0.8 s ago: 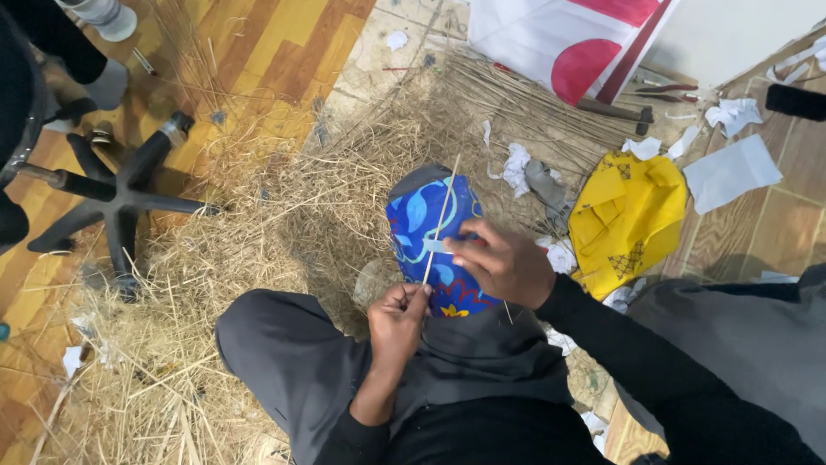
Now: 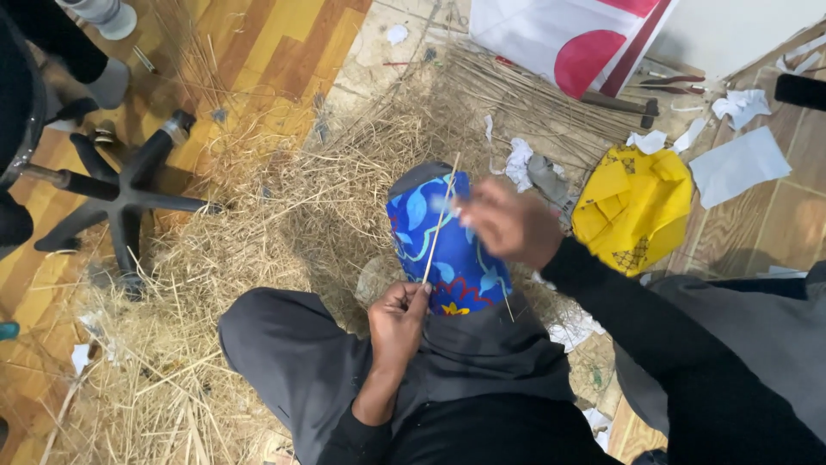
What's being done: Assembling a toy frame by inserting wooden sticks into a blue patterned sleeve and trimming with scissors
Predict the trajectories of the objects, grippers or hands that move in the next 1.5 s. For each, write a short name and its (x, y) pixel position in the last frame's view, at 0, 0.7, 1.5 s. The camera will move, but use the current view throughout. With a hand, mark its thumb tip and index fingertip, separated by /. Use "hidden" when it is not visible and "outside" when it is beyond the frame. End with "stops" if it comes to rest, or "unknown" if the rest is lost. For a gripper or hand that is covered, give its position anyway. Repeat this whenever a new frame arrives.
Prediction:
thin wooden stick: (439, 226) (433, 286) (438, 295)
red-handled utility knife: (470, 208) (491, 247) (488, 247)
left hand: (427, 289)/(429, 294) (426, 302)/(432, 307) (434, 305)/(443, 310)
right hand: (468, 215)/(467, 213) (466, 235)/(450, 233) (465, 236)/(460, 230)

